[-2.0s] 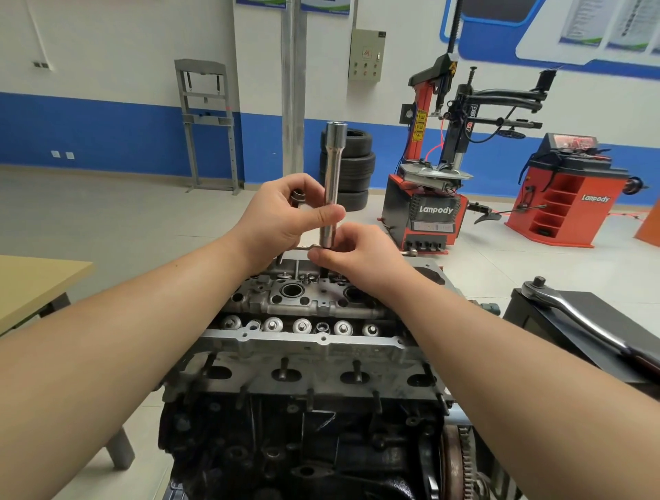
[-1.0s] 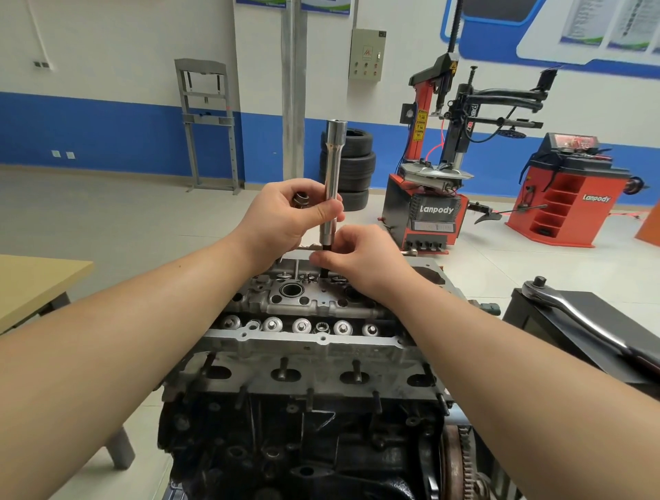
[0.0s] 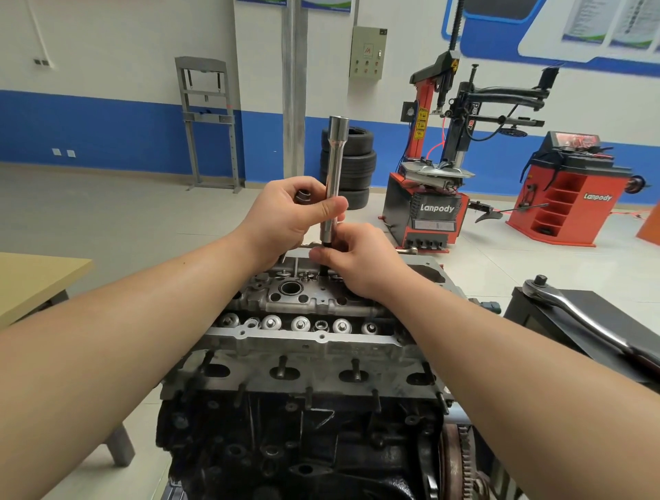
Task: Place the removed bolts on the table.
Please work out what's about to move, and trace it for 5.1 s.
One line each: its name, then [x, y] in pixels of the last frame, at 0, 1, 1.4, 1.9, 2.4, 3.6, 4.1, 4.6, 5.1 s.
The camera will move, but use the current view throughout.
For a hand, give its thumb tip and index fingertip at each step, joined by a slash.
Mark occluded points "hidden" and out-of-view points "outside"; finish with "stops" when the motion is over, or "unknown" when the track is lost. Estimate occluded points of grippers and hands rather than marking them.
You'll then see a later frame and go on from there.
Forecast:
chrome socket extension bar with bit: [333, 183] [336, 183] [338, 184] [339, 183] [335, 181] [332, 177] [383, 154] [373, 164] [371, 159]
bunch of long cylinder head bolts: [297, 209] [298, 212] [298, 212] [296, 212] [297, 211] [290, 215] [312, 251] [316, 252] [311, 229]
left hand: [340, 199]/[334, 209] [333, 204]/[340, 201] [331, 205]/[341, 200] [326, 197]/[338, 202] [333, 205]/[337, 201] [332, 182]/[326, 196] [335, 266]/[332, 266] [345, 259]/[323, 267] [344, 237]/[335, 237]
right hand: [312, 251]/[326, 257] [314, 248]/[321, 252] [319, 251]/[319, 255] [319, 250]/[329, 257] [316, 249]/[323, 256] [319, 246]/[332, 257] [349, 216]/[352, 228] [345, 219]/[349, 231] [346, 217]/[347, 230]

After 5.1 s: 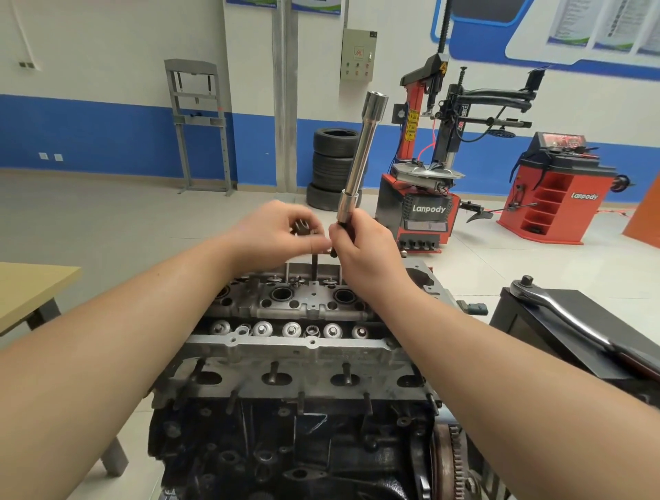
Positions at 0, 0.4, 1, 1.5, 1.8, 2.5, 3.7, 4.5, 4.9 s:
chrome socket extension bar with bit: [359, 165] [354, 169] [335, 192] [285, 196] [277, 204] [253, 212] [254, 193] [256, 190] [257, 187]
ratchet wrench with red and black handle: [595, 334] [595, 334] [595, 334] [595, 334] [595, 334] [595, 334] [551, 310] [419, 206] [341, 132]
bunch of long cylinder head bolts: [301, 235] [241, 201] [216, 213] [218, 242] [231, 248] [235, 181] [242, 200] [246, 202] [248, 201]
left hand: [333, 242]/[325, 242] [223, 125]/[242, 157] [202, 158]/[209, 177] [195, 166]/[211, 188] [235, 174]/[244, 201] [265, 160]/[260, 184] [269, 176]/[258, 191] [269, 182]/[264, 195] [272, 183]/[263, 197]
right hand: [336, 223]/[337, 235] [335, 226]/[336, 239] [318, 246]/[319, 235] [260, 242]/[266, 233] [254, 249]/[264, 240] [245, 257]/[257, 247] [533, 301]/[538, 294] [350, 126]/[352, 170] [250, 71]/[272, 122]

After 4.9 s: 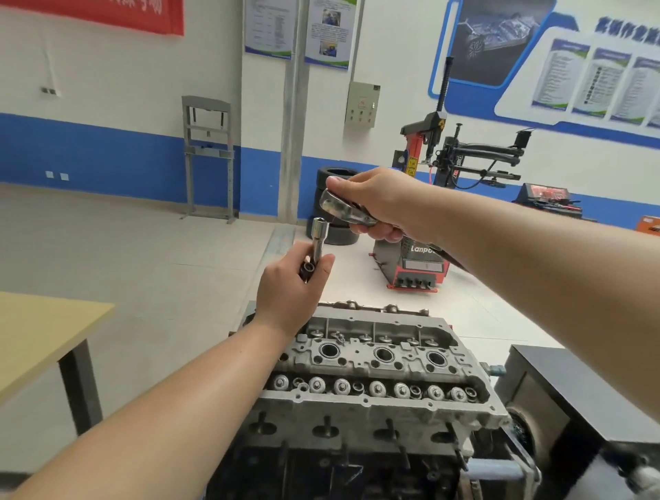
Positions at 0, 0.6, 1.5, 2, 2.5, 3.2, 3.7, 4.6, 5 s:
ratchet wrench with red and black handle: [407, 236] [402, 223] [366, 234] [377, 252] [382, 252] [334, 218] [414, 225] [416, 254] [383, 205]
bunch of long cylinder head bolts: [307, 269] [305, 269] [305, 269] [304, 263] [305, 264] [303, 278] [297, 279] [300, 282] [294, 280]
left hand: [329, 255]/[320, 266] [325, 254]/[318, 266] [323, 252]/[315, 269] [322, 252]/[316, 269] [321, 255]/[311, 273] [327, 268]/[325, 263] [323, 270]/[319, 262] [326, 276]/[319, 268] [318, 274]/[315, 266]
right hand: [328, 174]/[335, 208] [306, 185]/[325, 217] [304, 209]/[321, 226] [294, 202]/[333, 223] [305, 202]/[334, 220] [305, 218]/[319, 208] [337, 235]/[318, 222] [339, 241]/[347, 229] [335, 229]/[315, 214]

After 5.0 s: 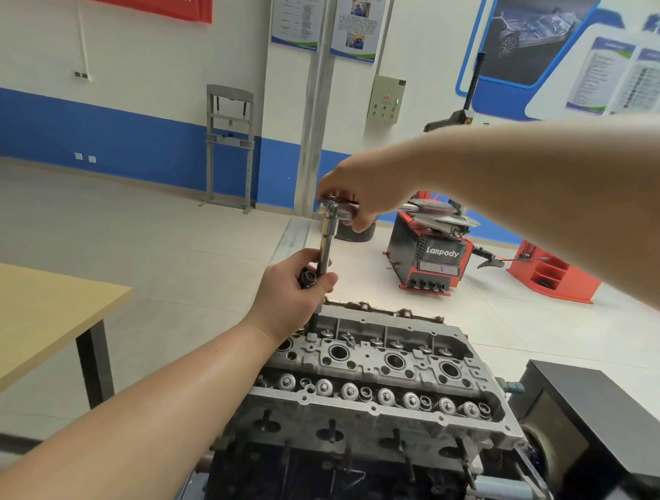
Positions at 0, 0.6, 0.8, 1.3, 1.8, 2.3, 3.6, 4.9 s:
ratchet wrench with red and black handle: [407, 208] [417, 211] [438, 257] [426, 219] [349, 216] [325, 201] [334, 211] [329, 208]
left hand: [331, 273]/[329, 265] [333, 272]/[334, 263] [338, 276]/[337, 269] [333, 273]/[334, 270] [339, 274]/[332, 280] [333, 268]/[320, 276] [337, 269]/[336, 264] [333, 271]/[332, 266]
right hand: [352, 228]/[333, 211] [356, 241]/[337, 224] [351, 240]/[365, 233] [364, 232]/[320, 216] [320, 231]/[362, 218] [293, 207]/[346, 221] [306, 218]/[334, 207] [312, 206]/[343, 206]

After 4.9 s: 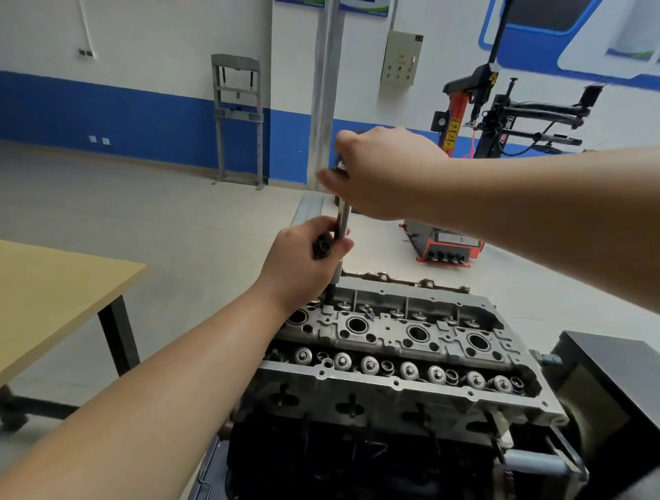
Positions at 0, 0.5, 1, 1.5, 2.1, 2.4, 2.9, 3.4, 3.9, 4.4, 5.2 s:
ratchet wrench with red and black handle: [342, 167] [410, 166] [404, 159] [410, 160] [438, 164] [432, 161] [461, 171] [368, 178] [374, 174] [372, 173] [586, 251]
bunch of long cylinder head bolts: [322, 246] [323, 248] [317, 243] [319, 245] [312, 247] [321, 246] [326, 250] [310, 248] [318, 242] [328, 244] [492, 297]
left hand: [349, 239]/[347, 234] [348, 235]/[346, 231] [343, 233]/[332, 243] [347, 236]/[341, 239] [346, 241]/[347, 241] [350, 244]/[332, 246] [355, 241]/[346, 240] [354, 237]/[328, 228] [359, 233]/[345, 230] [364, 231]/[358, 241] [543, 302]/[511, 308]
right hand: [323, 165]/[359, 165] [313, 167]/[338, 159] [303, 161]/[327, 156] [315, 166]/[329, 152] [311, 164]/[346, 160] [324, 170]/[333, 148] [315, 175]/[342, 156] [340, 186]/[346, 152] [354, 183]/[351, 136] [382, 174]/[372, 159] [570, 257]/[564, 254]

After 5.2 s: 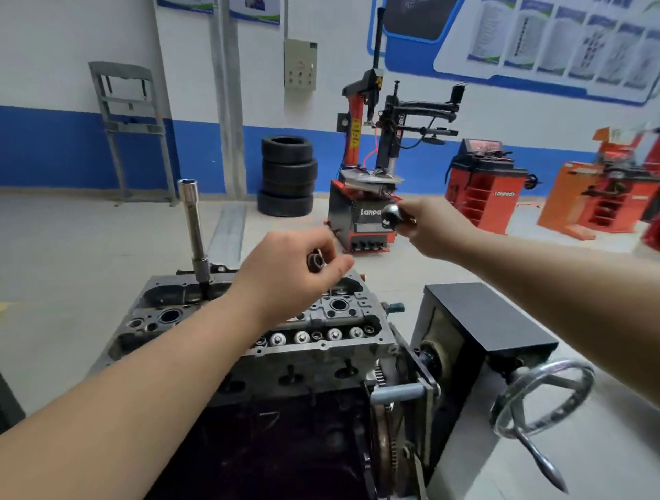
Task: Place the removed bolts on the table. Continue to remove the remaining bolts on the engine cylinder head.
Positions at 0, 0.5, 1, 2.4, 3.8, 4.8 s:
ratchet wrench with red and black handle: [407, 218] [491, 313] [510, 307] hidden hidden hidden
bunch of long cylinder head bolts: [316, 262] [329, 309] [329, 311] outside hidden outside
left hand: [351, 258]/[331, 268] [364, 302]/[346, 305] [361, 302]/[344, 306] outside unknown
right hand: [397, 224]/[395, 223] [449, 282]/[442, 287] [458, 281]/[444, 277] outside outside outside

